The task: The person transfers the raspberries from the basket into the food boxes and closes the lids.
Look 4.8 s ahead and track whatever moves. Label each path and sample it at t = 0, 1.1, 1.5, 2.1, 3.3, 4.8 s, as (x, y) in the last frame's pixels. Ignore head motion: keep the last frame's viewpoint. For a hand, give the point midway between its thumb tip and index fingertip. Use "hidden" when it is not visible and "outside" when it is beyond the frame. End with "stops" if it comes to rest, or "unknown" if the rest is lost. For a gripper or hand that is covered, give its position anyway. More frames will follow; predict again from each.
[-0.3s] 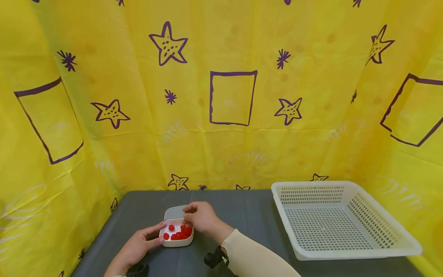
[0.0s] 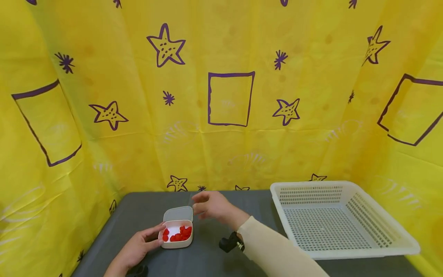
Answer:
translucent plastic lid: (178, 214) (178, 214) (178, 214) (178, 214) (178, 214) (187, 202)
right hand: (190, 205) (298, 244) (304, 256) (279, 188) (206, 202) (197, 205)

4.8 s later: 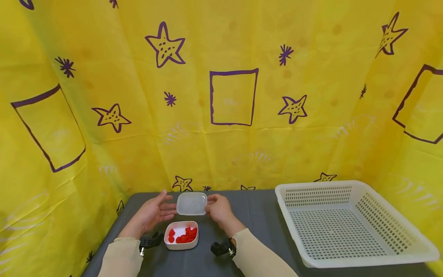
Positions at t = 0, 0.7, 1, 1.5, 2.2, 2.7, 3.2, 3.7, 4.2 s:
translucent plastic lid: (192, 204) (187, 203) (183, 207) (182, 217) (181, 231) stops
left hand: (167, 196) (167, 205) (167, 207) (168, 216) (167, 233) (168, 237) stops
right hand: (201, 206) (198, 205) (196, 208) (189, 222) (187, 236) stops

